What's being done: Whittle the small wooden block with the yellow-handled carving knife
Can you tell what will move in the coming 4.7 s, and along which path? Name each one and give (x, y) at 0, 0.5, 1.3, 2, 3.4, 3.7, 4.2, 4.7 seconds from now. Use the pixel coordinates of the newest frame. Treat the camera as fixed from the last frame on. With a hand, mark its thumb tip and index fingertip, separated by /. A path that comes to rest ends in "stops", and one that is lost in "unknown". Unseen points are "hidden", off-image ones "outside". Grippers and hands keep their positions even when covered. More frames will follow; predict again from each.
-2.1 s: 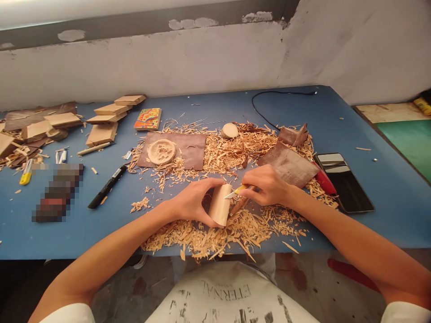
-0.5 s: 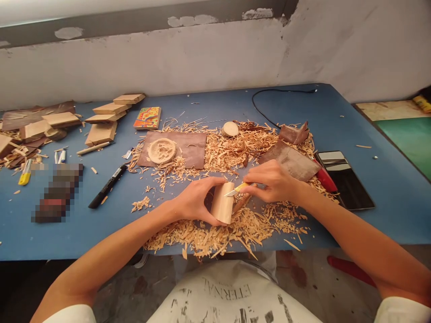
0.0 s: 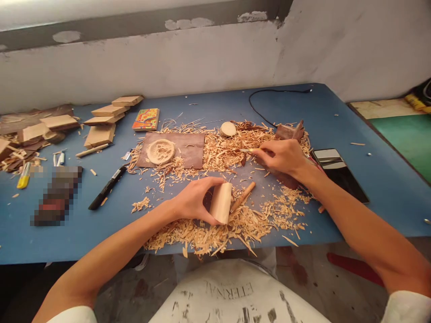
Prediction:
yellow-handled carving knife: (254, 152) (240, 187) (241, 191) (242, 188) (240, 191) stops
right hand: (252, 156)/(260, 159) (240, 188)/(247, 187) (243, 194)/(253, 193) (244, 189)/(252, 186) (241, 192)/(247, 191) stops

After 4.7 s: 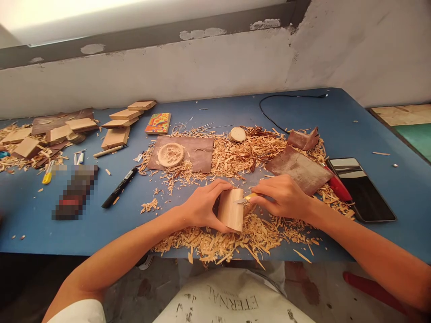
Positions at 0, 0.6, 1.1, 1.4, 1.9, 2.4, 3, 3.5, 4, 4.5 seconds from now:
yellow-handled carving knife: (249, 198) (248, 198) (248, 197) (248, 198) (247, 198) (261, 168) (247, 200) (246, 196) (245, 202) (247, 191)
right hand: (250, 200)/(255, 198) (250, 200)/(255, 198) (250, 200)/(254, 197) (249, 200)/(255, 197) (250, 199)/(256, 197) (261, 174)/(269, 176) (248, 204)/(255, 202) (250, 197)/(256, 195) (248, 203)/(252, 199) (253, 188)/(257, 187)

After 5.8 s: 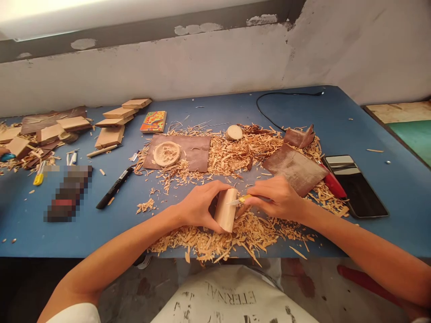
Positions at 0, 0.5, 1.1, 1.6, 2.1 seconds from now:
yellow-handled carving knife: (243, 199) (242, 199) (242, 196) (244, 192) (251, 179)
right hand: (245, 202)/(249, 200) (244, 201)/(248, 200) (244, 199)/(248, 198) (245, 198)/(251, 194) (252, 180)/(255, 183)

